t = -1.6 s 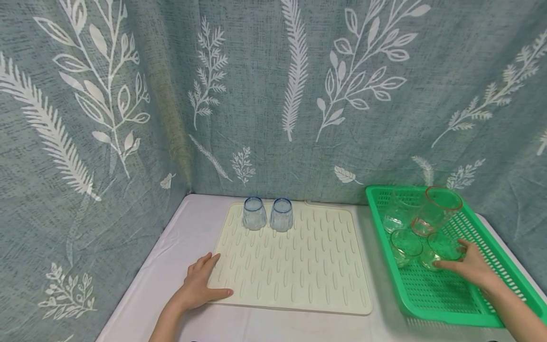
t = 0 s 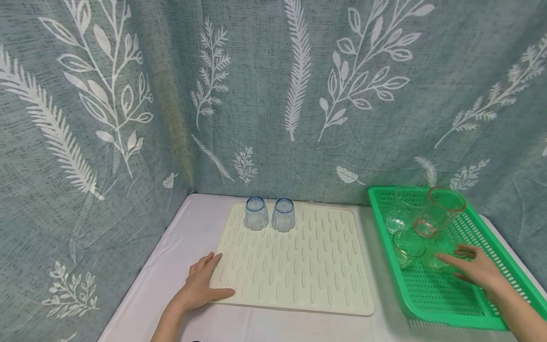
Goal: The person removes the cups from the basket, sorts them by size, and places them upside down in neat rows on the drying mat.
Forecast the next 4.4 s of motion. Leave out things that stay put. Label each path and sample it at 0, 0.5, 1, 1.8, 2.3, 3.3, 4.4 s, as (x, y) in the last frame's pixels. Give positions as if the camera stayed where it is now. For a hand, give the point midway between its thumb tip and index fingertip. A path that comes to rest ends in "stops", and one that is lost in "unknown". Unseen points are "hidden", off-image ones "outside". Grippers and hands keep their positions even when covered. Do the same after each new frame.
small green glass cup: (441, 250) (444, 243) (443, 236) (384, 235) (347, 247) (322, 263) (301, 268)
right hand: (435, 245) (439, 237) (433, 232) (376, 230) (338, 241) (309, 257) (286, 267)

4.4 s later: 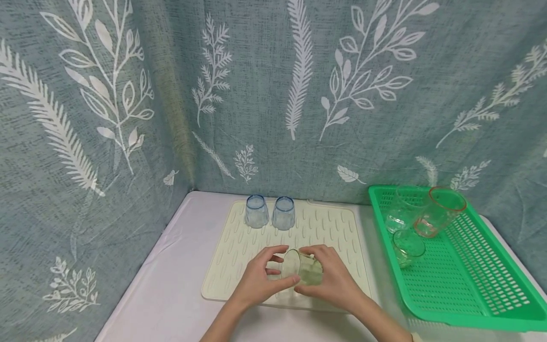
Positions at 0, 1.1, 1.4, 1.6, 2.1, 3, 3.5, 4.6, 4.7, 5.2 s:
small green glass cup: (301, 267) (298, 257) (297, 257) (297, 257) (296, 254) (313, 227) (313, 217) stops
left hand: (283, 258) (272, 251) (270, 249) (270, 250) (262, 252) (215, 263) (217, 267) stops
right hand: (286, 266) (295, 251) (294, 251) (294, 252) (295, 246) (307, 217) (304, 208) (304, 206) (307, 207) (324, 212)

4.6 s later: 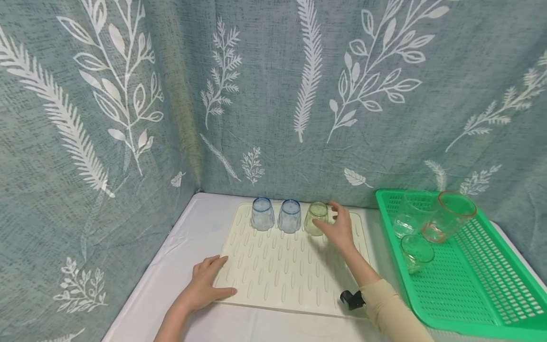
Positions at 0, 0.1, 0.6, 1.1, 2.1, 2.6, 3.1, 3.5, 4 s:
right hand: (310, 209) (313, 210) (331, 215) (368, 218) (406, 237) (404, 244) (404, 249) (400, 249) (400, 247)

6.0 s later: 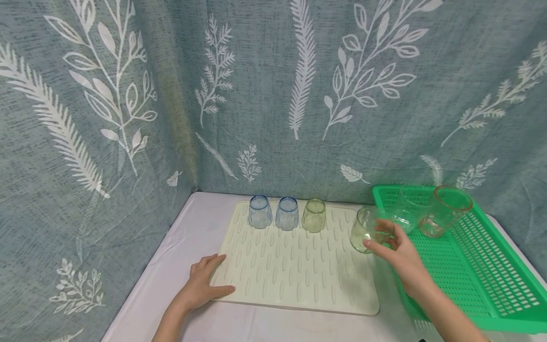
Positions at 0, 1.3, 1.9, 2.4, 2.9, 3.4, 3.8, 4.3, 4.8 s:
small green glass cup: (368, 230) (322, 256) (318, 261) (310, 262) (304, 267) (303, 269) (303, 263) (300, 255) (302, 257)
left hand: (221, 268) (222, 268) (244, 253) (273, 252) (284, 255) (286, 259) (279, 252) (273, 247) (275, 252)
right hand: (357, 226) (312, 250) (307, 254) (298, 257) (290, 265) (289, 266) (294, 254) (299, 248) (302, 248)

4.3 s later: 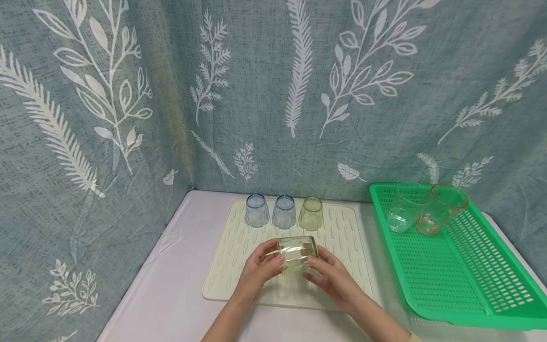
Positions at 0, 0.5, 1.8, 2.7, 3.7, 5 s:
small green glass cup: (297, 254) (300, 255) (335, 226) (340, 216) stops
left hand: (270, 246) (272, 251) (218, 268) stops
right hand: (296, 247) (299, 247) (328, 217) (331, 208) (330, 206) (402, 184)

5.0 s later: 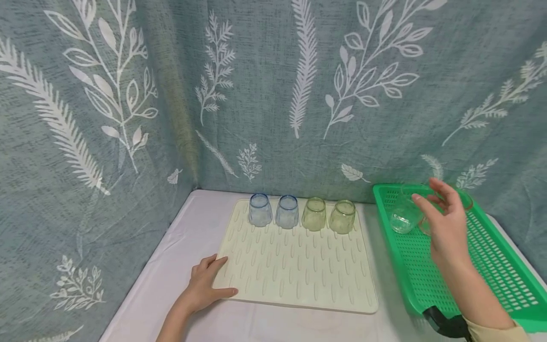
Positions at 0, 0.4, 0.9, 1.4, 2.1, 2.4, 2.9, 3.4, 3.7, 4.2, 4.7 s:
tall pink transparent cup: (444, 211) (444, 211) (444, 211) (445, 211) (444, 211) (445, 210) (452, 207) (469, 199) (478, 191) (447, 190) (391, 210)
right hand: (406, 186) (444, 178) (453, 195) (438, 209) (427, 211) (426, 211) (432, 206) (445, 196) (452, 193) (425, 193) (371, 210)

